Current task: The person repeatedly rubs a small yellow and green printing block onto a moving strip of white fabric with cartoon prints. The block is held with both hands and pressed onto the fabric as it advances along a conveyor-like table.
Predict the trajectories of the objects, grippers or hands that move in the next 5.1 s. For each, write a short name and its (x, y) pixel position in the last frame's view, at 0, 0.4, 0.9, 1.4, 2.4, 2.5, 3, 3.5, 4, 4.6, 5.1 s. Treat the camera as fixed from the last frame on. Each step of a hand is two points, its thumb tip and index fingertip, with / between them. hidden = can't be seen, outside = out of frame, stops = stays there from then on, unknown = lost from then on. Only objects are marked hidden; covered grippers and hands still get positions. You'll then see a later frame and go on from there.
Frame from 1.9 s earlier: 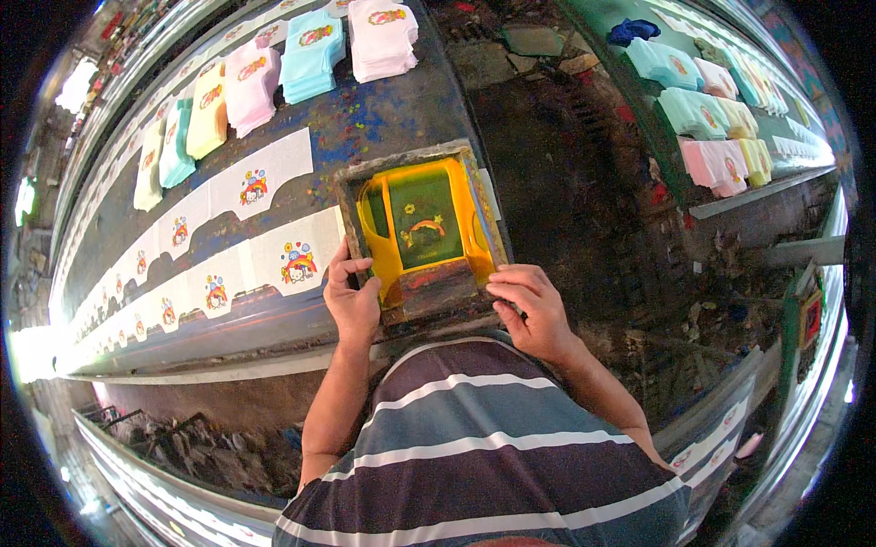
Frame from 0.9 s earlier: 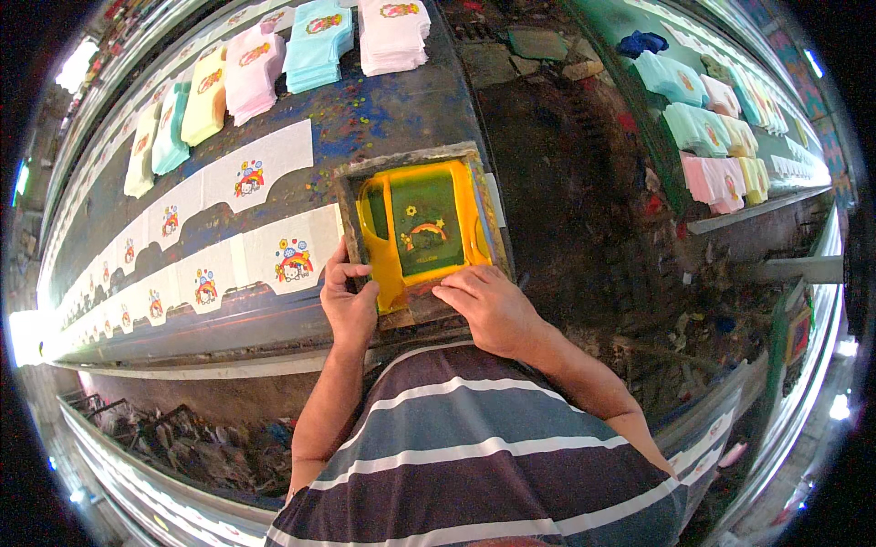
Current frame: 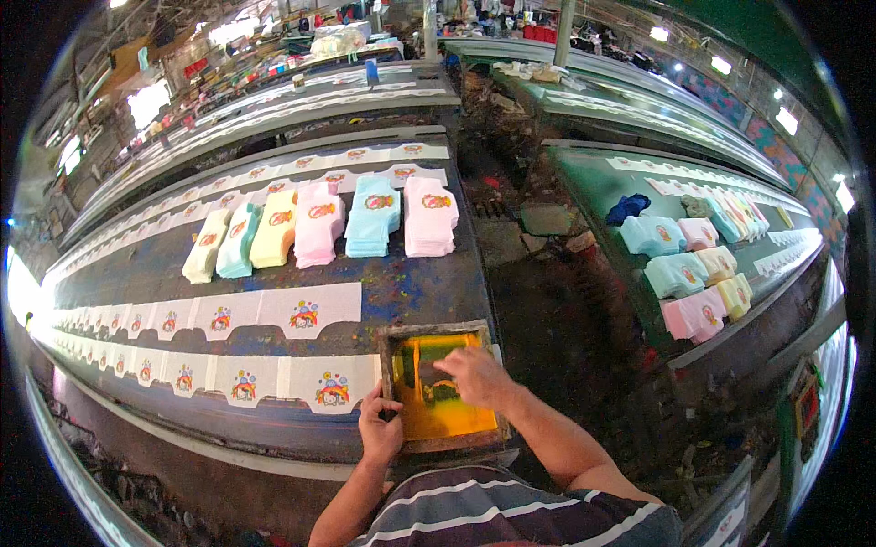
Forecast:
wooden printing screen with yellow ink: (442, 387) (439, 380) (439, 380) (460, 356) (661, 371) (665, 372) (718, 403) (752, 452) (745, 504) (717, 526) (709, 526)
wooden squeegee: (453, 369) (442, 422) (444, 420) (658, 397) stops
left hand: (396, 416)/(397, 408) (395, 411)/(392, 402) (392, 409)/(391, 397) (402, 388)/(397, 369) (623, 363)/(631, 346) (631, 360)/(639, 344) (699, 372)/(710, 361) (741, 406)/(754, 403) (751, 468)/(760, 476) (728, 497)/(729, 504) (725, 496)/(729, 501)
right hand: (457, 380)/(438, 365) (451, 445)/(437, 424) (468, 459)/(465, 442) (533, 471)/(537, 460) (694, 463)/(707, 449) (696, 463)/(709, 450) (715, 471)/(729, 463) (731, 484)/(738, 487) (725, 502)/(723, 519) (704, 515)/(697, 532) (716, 502)/(723, 510)

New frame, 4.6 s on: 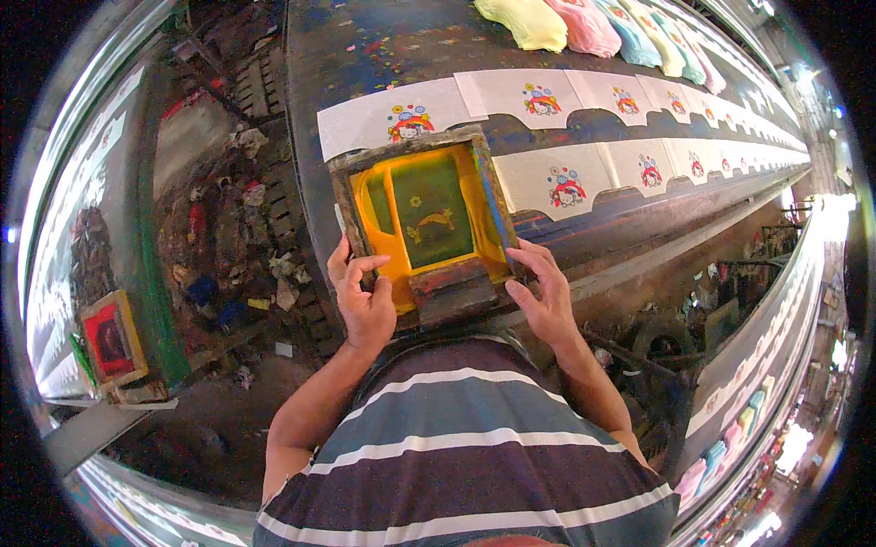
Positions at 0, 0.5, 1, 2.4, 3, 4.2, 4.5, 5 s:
wooden printing screen with yellow ink: (427, 226) (426, 228) (424, 227) (431, 228) (450, 218) (541, 196) (545, 194) (550, 198)
wooden squeegee: (452, 287) (452, 287) (444, 281) (444, 278) (465, 277) (547, 251) (547, 244) (540, 198)
left hand: (380, 277)/(383, 262) (378, 279)/(373, 266) (375, 277)/(372, 269) (377, 260)/(371, 248) (398, 261)/(396, 246) (497, 238)/(497, 224) (504, 237)/(505, 224) (504, 229)/(506, 214)
right hand: (509, 286)/(511, 250) (488, 306)/(479, 285) (460, 302)/(439, 277) (467, 299)/(439, 277) (527, 280)/(532, 251) (591, 270)/(584, 248) (588, 260)/(576, 232) (588, 210)/(570, 191)

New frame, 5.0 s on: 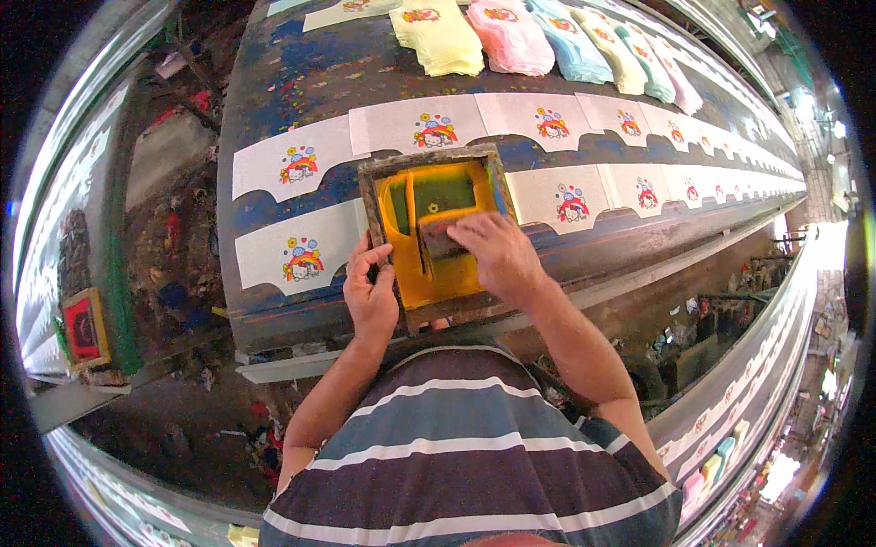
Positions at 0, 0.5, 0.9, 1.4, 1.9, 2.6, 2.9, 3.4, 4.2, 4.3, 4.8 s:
wooden printing screen with yellow ink: (441, 235) (443, 234) (444, 232) (497, 218) (561, 209) (541, 209) (544, 210) (553, 214) (560, 213) (559, 211) (576, 206)
wooden squeegee: (453, 232) (450, 216) (454, 287) (493, 269) (493, 269) (513, 262) (524, 258) (543, 226) (559, 251) (560, 259) (639, 239)
left hand: (389, 267)/(389, 252) (390, 267)/(386, 248) (393, 271)/(388, 248) (438, 260)/(442, 244) (507, 248)/(507, 229) (500, 249)/(501, 232) (501, 247)/(501, 231) (505, 241)/(504, 216) (517, 241)/(515, 220) (518, 244)/(517, 222) (527, 243)/(532, 223)
right hand: (479, 249)/(454, 229) (467, 226)/(442, 208) (467, 315)/(452, 286) (560, 279)/(566, 256) (618, 266)/(622, 246) (588, 281)/(583, 260) (585, 267)/(572, 245) (589, 236)/(575, 218) (583, 271)/(574, 244) (582, 284)/(575, 254) (626, 256)/(632, 235)

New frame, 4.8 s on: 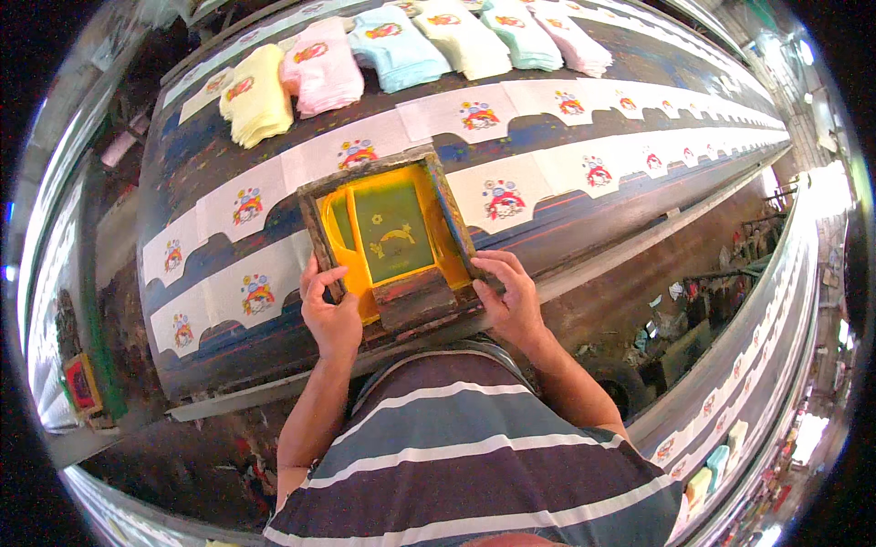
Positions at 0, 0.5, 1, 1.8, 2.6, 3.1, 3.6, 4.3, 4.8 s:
wooden printing screen with yellow ink: (393, 242) (489, 208) (484, 211) (494, 211) (496, 212) (498, 207) (575, 183) (570, 184) (583, 182)
wooden squeegee: (413, 298) (413, 298) (413, 298) (515, 226) (515, 231) (524, 252) (524, 252) (598, 221) (616, 210)
left hand: (351, 291)/(345, 272) (444, 256)/(437, 230) (446, 257)/(441, 236) (449, 246)/(450, 237) (454, 248)/(450, 234) (450, 256)/(448, 235) (532, 222)/(534, 205) (544, 221)/(544, 204) (548, 210)/(545, 192)
right hand: (475, 286)/(476, 260) (559, 260)/(559, 237) (552, 276)/(549, 254) (538, 241)/(514, 223) (531, 251)/(511, 230) (558, 256)/(557, 232) (629, 226)/(632, 206) (626, 235)/(619, 217) (632, 218)/(619, 203)

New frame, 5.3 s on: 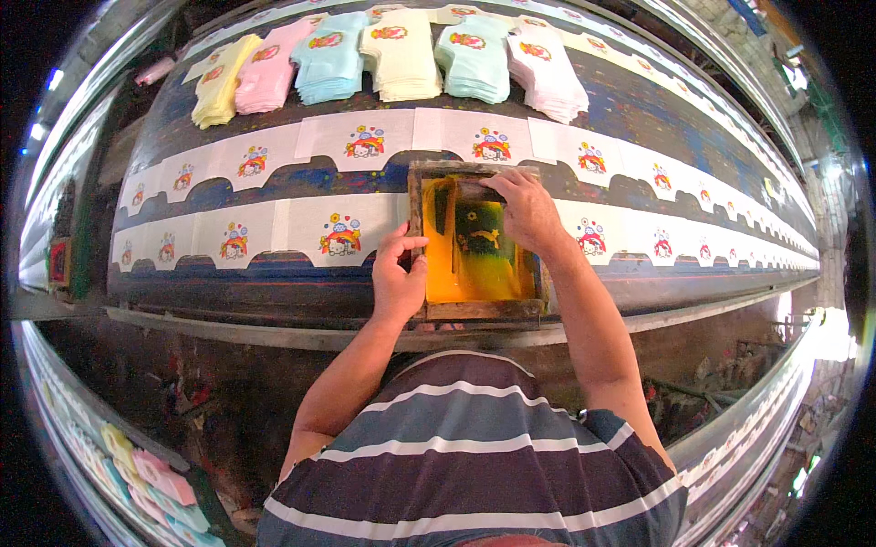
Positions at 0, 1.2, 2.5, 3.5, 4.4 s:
wooden printing screen with yellow ink: (476, 242) (513, 237) (565, 243) (573, 242) (577, 248)
wooden squeegee: (489, 187) (518, 293) (585, 290) (585, 225) (589, 296)
left hand: (420, 259)/(422, 241) (453, 265)/(456, 248) (520, 269)/(525, 253) (528, 269)/(534, 256) (530, 274)/(536, 260)
right hand: (507, 207)/(485, 182) (565, 303)/(574, 282) (595, 315)/(593, 293) (601, 239)/(588, 215) (595, 319)/(588, 292)

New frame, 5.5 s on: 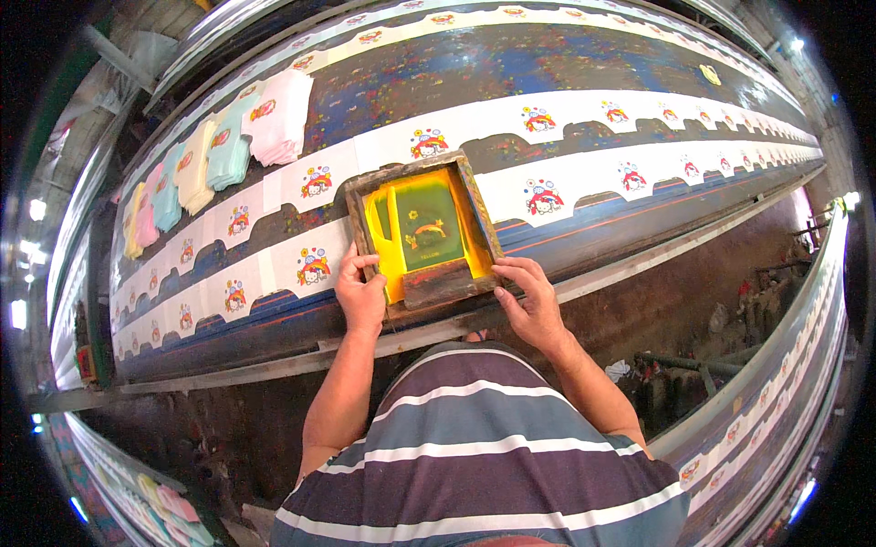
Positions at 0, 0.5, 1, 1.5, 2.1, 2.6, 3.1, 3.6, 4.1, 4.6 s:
wooden printing screen with yellow ink: (424, 235) (426, 237) (431, 236) (432, 236) (434, 229) (426, 234) (518, 207) (522, 211) (527, 212) (533, 209)
wooden squeegee: (439, 283) (435, 287) (456, 285) (454, 230) (488, 239) (488, 278) (488, 278) (488, 278) (499, 247) (533, 285)
left hand: (380, 278)/(375, 259) (381, 278)/(376, 263) (388, 278)/(386, 266) (393, 279)/(391, 266) (400, 275)/(401, 265) (393, 275)/(390, 262) (470, 250)/(471, 237) (483, 252)/(479, 234) (483, 242)/(481, 230) (487, 242)/(484, 224)
right hand: (498, 292)/(497, 268) (463, 312)/(451, 289) (463, 292)/(441, 271) (461, 237)/(432, 220) (466, 246)/(436, 233) (478, 290)/(467, 266) (586, 255)/(586, 234) (591, 265)/(591, 243) (573, 225)/(553, 208) (584, 265)/(568, 244)

